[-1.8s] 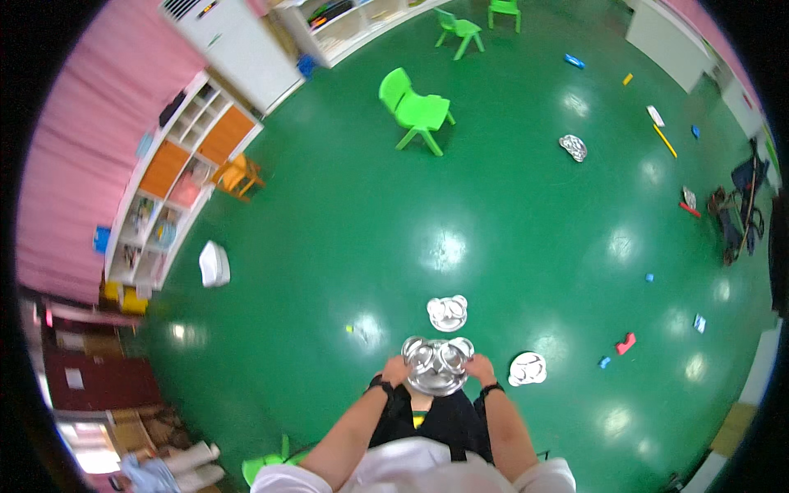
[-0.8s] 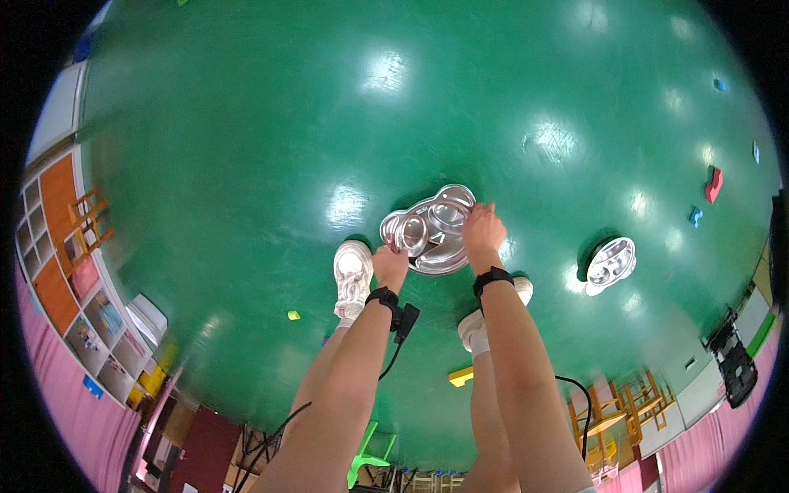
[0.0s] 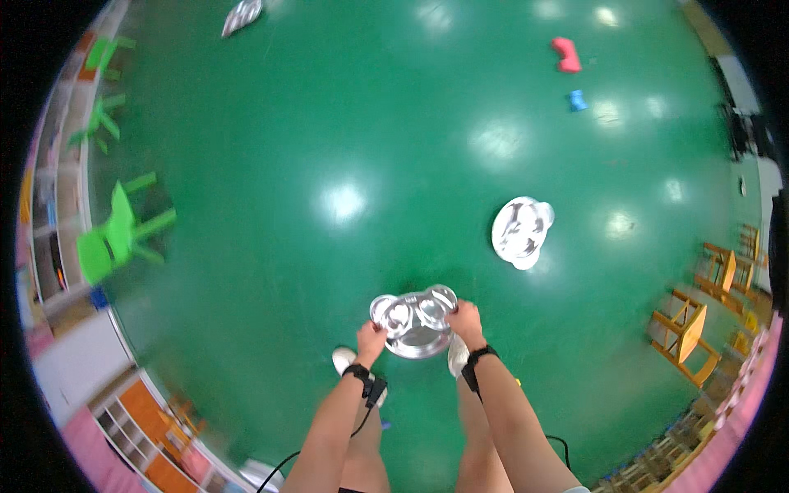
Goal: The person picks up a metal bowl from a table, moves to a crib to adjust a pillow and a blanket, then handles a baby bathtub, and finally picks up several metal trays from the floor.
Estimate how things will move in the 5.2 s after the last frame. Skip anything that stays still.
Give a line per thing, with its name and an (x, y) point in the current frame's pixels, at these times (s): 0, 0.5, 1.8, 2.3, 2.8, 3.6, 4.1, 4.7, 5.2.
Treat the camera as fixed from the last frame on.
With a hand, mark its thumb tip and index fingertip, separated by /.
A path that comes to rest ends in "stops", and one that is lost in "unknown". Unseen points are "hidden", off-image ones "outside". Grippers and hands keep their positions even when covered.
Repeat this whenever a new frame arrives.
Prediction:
bear-shaped metal tray: (415, 324) (502, 269) (525, 233) (399, 211) (257, 58) (190, 31) (215, 81) (196, 20) hidden
bear-shaped metal tray: (243, 15) (243, 15) (243, 15) (243, 15) (243, 15) (243, 15) (246, 29) outside hidden
left hand: (385, 329)/(379, 329) (487, 241)/(481, 235) (512, 208)/(512, 203) (320, 207)/(305, 196) (203, 88)/(218, 98) (166, 51)/(173, 60) (201, 93)/(202, 99) (174, 38)/(176, 42) unknown
right hand: (449, 315)/(453, 310) (514, 290)/(514, 293) (544, 258)/(545, 255) (468, 221)/(478, 198) (309, 21)/(329, 9) outside (244, 34)/(240, 38) outside unknown

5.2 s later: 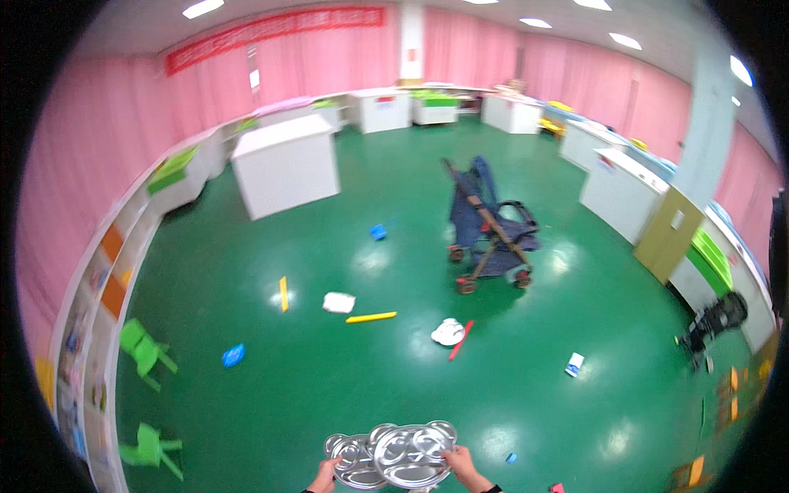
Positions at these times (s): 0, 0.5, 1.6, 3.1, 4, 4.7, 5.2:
bear-shaped metal tray: (413, 454) (495, 358) (589, 255) (623, 182) (619, 165) (619, 170) (623, 163)
left hand: (338, 456)/(344, 457) (473, 346)/(478, 352) (582, 244)/(584, 249) (616, 185)/(615, 188) (610, 168)/(608, 170) (611, 173)/(609, 176) (614, 165)/(613, 165)
right hand: (437, 451)/(435, 451) (518, 367)/(517, 369) (593, 270)/(593, 272) (629, 192)/(628, 194) (623, 173)/(622, 174) (623, 178)/(622, 180) (638, 183)/(637, 185)

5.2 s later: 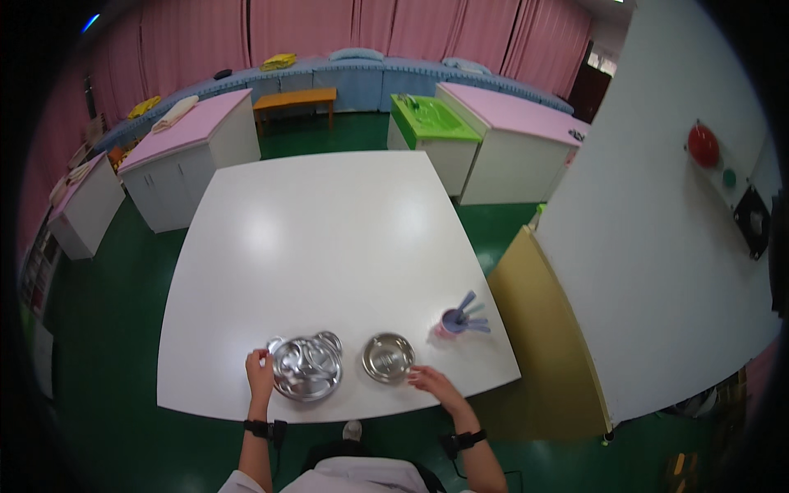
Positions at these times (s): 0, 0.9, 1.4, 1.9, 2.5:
bear-shaped metal tray: (306, 366) (306, 366) (303, 361) (295, 362) (301, 349)
pink cup with blue spoons: (450, 324) (441, 317) (454, 347) (442, 345) (448, 344)
left hand: (269, 350)/(266, 348) (272, 422)/(282, 418) (280, 379)/(277, 378) (276, 379)/(275, 379) (268, 358)/(256, 355)
right hand: (426, 372)/(419, 365) (454, 323)/(453, 309) (467, 348)/(465, 348) (465, 343)/(460, 338) (475, 352)/(474, 344)

